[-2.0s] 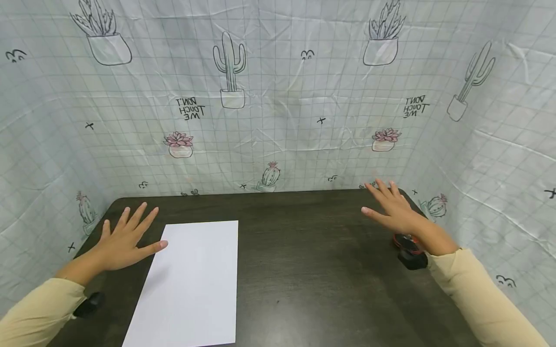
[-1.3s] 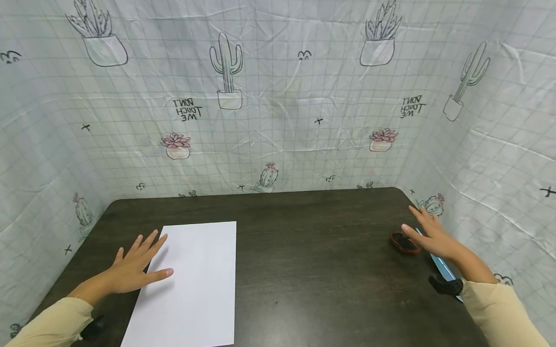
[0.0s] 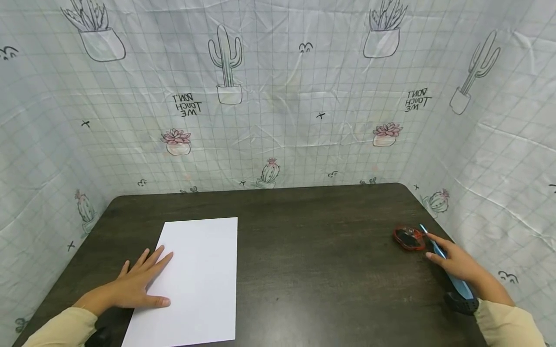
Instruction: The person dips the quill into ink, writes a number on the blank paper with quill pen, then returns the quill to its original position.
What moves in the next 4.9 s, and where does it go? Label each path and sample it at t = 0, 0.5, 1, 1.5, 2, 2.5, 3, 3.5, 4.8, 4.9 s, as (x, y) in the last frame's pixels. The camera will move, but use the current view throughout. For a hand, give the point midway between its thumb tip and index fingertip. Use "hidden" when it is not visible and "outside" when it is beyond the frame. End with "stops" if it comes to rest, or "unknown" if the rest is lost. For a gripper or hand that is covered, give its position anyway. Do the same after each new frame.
blue feather quill pen: (447, 263) (440, 264) (437, 265) (435, 264) (433, 256) (437, 250) (449, 251) (465, 249) (473, 240) (470, 239)
right hand: (432, 243) (435, 245) (436, 242) (434, 240) (440, 231) (442, 229) (442, 231) (440, 231) (429, 233) (427, 234)

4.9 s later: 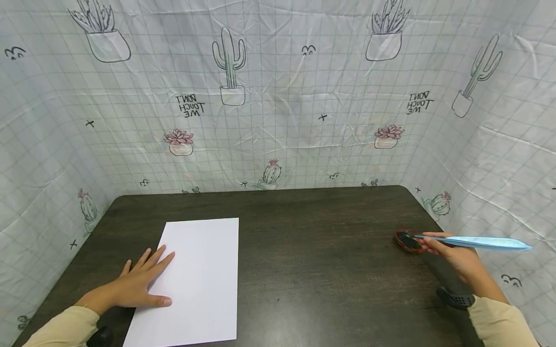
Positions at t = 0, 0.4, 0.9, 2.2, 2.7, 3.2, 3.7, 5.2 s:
blue feather quill pen: (472, 242) (466, 239) (459, 233) (451, 230) (452, 232) (449, 233) (446, 233) (443, 229)
right hand: (428, 236) (427, 239) (426, 241) (423, 242) (425, 242) (423, 241) (422, 241) (415, 234)

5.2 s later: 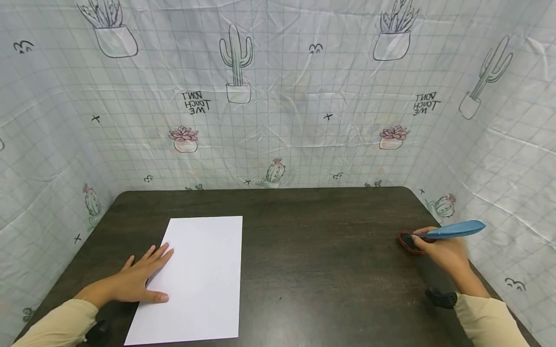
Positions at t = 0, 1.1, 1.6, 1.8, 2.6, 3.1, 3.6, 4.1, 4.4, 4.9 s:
blue feather quill pen: (447, 231) (313, 215) (271, 220) (259, 223) (231, 228) (229, 229) (229, 230) (221, 234) (218, 237) (212, 242)
right hand: (419, 236) (296, 221) (257, 227) (245, 230) (222, 236) (223, 237) (222, 238) (215, 242) (211, 246) (205, 255)

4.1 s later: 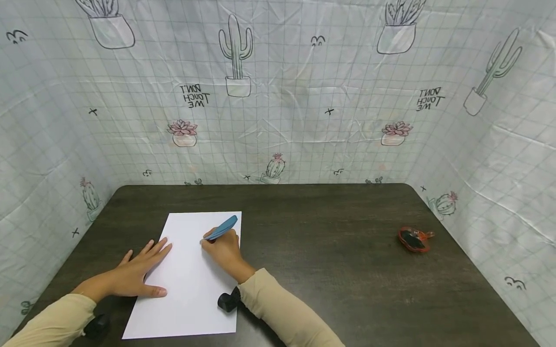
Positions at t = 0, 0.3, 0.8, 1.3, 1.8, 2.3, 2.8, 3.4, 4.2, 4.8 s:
blue feather quill pen: (220, 230) (217, 233) (211, 238) (211, 241) (216, 242) (227, 240) (232, 239) (235, 237) (230, 238) (219, 243)
right hand: (214, 238) (210, 243) (204, 251) (204, 259) (208, 262) (220, 261) (225, 257) (227, 250) (220, 248) (210, 252)

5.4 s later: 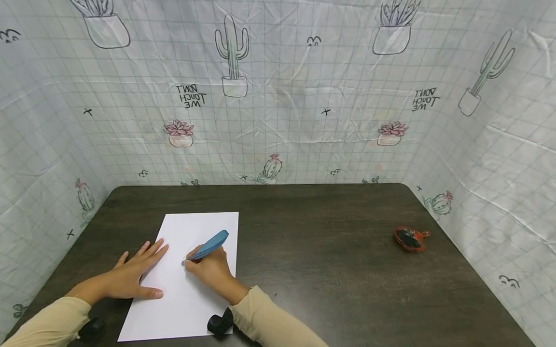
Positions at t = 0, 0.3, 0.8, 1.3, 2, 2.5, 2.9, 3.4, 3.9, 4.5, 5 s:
blue feather quill pen: (208, 248) (206, 246) (223, 228) (248, 213) (287, 208) (311, 210) (332, 211) (370, 214) (400, 216) (412, 232) (401, 234)
right hand: (198, 259) (198, 258) (209, 238) (231, 220) (270, 212) (294, 212) (313, 212) (347, 211) (374, 211) (394, 211) (397, 212)

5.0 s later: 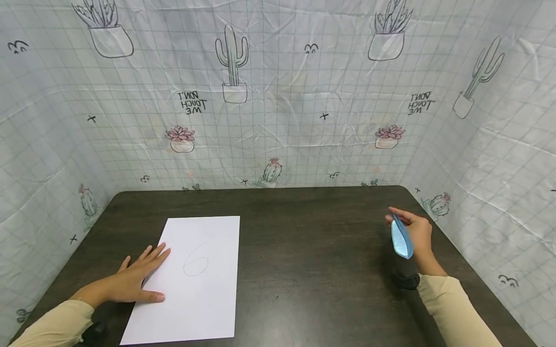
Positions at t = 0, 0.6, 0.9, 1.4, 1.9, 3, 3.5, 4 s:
blue feather quill pen: (400, 235) (394, 234) (389, 232) (380, 234) (384, 240) hidden (448, 261) hidden

